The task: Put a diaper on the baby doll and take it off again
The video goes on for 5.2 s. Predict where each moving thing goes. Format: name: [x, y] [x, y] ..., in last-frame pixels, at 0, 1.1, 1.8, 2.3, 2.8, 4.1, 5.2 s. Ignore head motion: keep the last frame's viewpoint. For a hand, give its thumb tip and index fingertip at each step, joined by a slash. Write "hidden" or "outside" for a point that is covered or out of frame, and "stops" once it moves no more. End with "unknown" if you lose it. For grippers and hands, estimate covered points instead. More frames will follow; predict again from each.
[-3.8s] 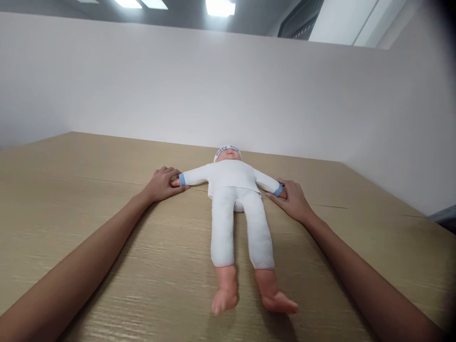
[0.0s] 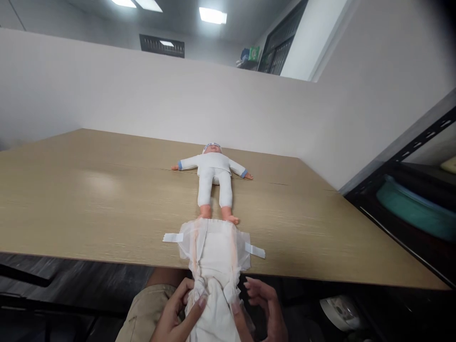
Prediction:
baby doll in white outfit: [214, 171] [214, 171] [211, 158] [211, 164] [209, 163] [212, 169] [212, 182]
white disposable diaper: [214, 277] [214, 269] [210, 237] [212, 209] [210, 195] [210, 192] [212, 185]
left hand: [204, 296]/[204, 300] [203, 213]/[230, 209] [232, 179]/[240, 173] [227, 151]/[230, 145] [226, 146]/[230, 143] [195, 196]/[203, 189] [204, 186]/[200, 190]
right hand: [237, 300]/[247, 282] [205, 250]/[202, 227] [204, 230]/[200, 210] [202, 185]/[203, 177] [200, 172]/[201, 164] [238, 196]/[225, 195] [229, 190]/[227, 195]

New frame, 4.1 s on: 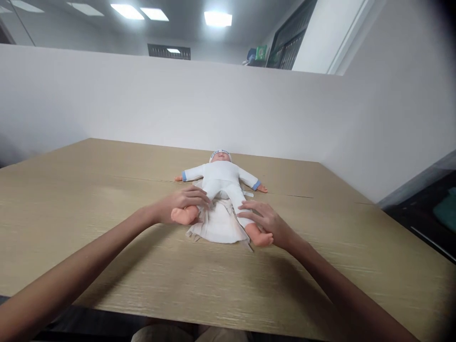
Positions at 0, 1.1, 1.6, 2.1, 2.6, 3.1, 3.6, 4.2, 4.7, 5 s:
baby doll in white outfit: [222, 184] [222, 196] stops
white disposable diaper: [220, 217] [223, 206] [224, 188] [224, 205] [224, 211] [223, 212] [223, 213] [225, 208] [219, 205] [219, 208]
left hand: [202, 221]/[212, 212] [213, 206]/[208, 211] [220, 166]/[217, 172] [212, 181]/[211, 189] [247, 192]/[243, 192] [250, 211]/[243, 196] [247, 210]/[248, 180] [222, 184]/[222, 180] [194, 202]/[188, 200] [190, 202]/[182, 205]
right hand: [255, 219]/[239, 218] [243, 211]/[241, 216] [236, 175]/[235, 179] [243, 195]/[241, 192] [254, 210]/[260, 212] [256, 209]/[265, 218] [235, 187]/[239, 195] [240, 208]/[232, 191] [223, 190]/[219, 188] [203, 193]/[204, 195]

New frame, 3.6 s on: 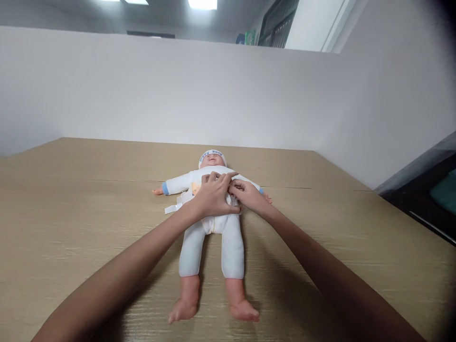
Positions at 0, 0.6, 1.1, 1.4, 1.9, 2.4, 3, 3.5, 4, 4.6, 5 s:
white disposable diaper: [214, 215] [214, 209] [210, 205] [212, 209] [211, 210] [213, 209] [209, 207] [214, 206] stops
left hand: [241, 208]/[240, 174] [211, 181]/[211, 176] [182, 203]/[175, 201] [177, 204]/[168, 207] [200, 180]/[196, 190] [199, 182]/[196, 186] [204, 239]/[204, 244] [212, 227]/[196, 231] [206, 224]/[201, 225] [205, 223]/[197, 218] [205, 223]/[194, 210]
right hand: [226, 184]/[231, 191] [232, 209]/[223, 189] [211, 189]/[206, 186] [190, 193]/[192, 195] [191, 192]/[190, 172] [203, 183]/[198, 171] [222, 242]/[219, 244] [219, 232]/[226, 237] [219, 234]/[218, 230] [223, 226]/[227, 219] [224, 225]/[230, 220]

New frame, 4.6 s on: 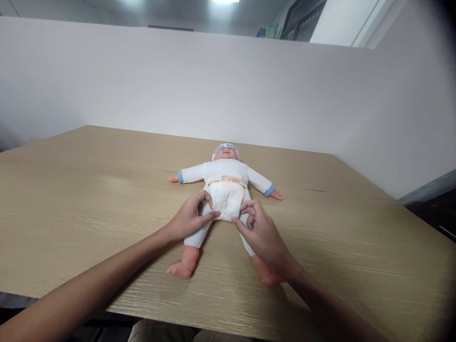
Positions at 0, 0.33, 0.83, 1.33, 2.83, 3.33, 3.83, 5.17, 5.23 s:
baby doll in white outfit: [227, 183] [227, 183] [227, 183] [227, 183] [227, 183] [227, 183] [226, 187] outside outside
white disposable diaper: [227, 199] [226, 200] [226, 200] [225, 201] [227, 201] [227, 200] [227, 200] outside outside
left hand: [220, 213]/[211, 207] [218, 213]/[209, 200] [220, 206]/[219, 205] [218, 205]/[218, 203] [215, 197]/[212, 207] [203, 203]/[207, 202] [201, 178]/[202, 165] outside outside
right hand: [237, 218]/[241, 212] [238, 216]/[243, 212] [235, 215]/[236, 214] [235, 214]/[237, 213] [237, 211]/[240, 216] [251, 225]/[246, 216] [254, 183]/[256, 172] outside outside

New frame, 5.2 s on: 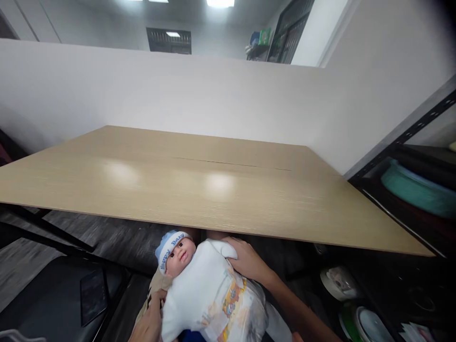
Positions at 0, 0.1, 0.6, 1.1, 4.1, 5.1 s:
baby doll in white outfit: [210, 294] [211, 297] [213, 295] [215, 292] [205, 291] [192, 300]
white disposable diaper: [237, 309] [238, 310] [237, 307] [238, 304] [236, 280] [236, 280]
left hand: [197, 261]/[195, 254] [198, 257]/[196, 249] [178, 295]/[180, 271] [231, 301]/[230, 289] [246, 327]/[244, 298] [144, 315]/[133, 303]
right hand: [229, 258]/[218, 246] [228, 259]/[219, 248] [234, 273]/[232, 279] [240, 260]/[240, 269] [255, 242]/[252, 239] [214, 255]/[197, 236]

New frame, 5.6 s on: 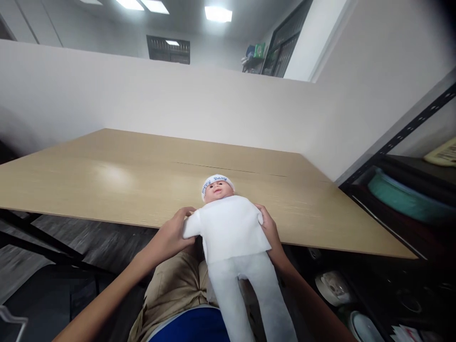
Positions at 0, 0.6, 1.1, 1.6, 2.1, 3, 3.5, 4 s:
baby doll in white outfit: [235, 247] [233, 238] [228, 202] [225, 178] [226, 166] [225, 161] stops
white disposable diaper: [207, 280] [207, 280] [207, 280] hidden hidden hidden [223, 247] [255, 282]
left hand: [193, 235]/[196, 213] [192, 219]/[186, 210] [197, 192]/[191, 187] [201, 170]/[195, 165] [201, 161]/[197, 154] unknown
right hand: [249, 215]/[248, 206] [266, 225]/[267, 218] [255, 198]/[255, 192] [250, 178]/[250, 172] [247, 167]/[247, 162] unknown

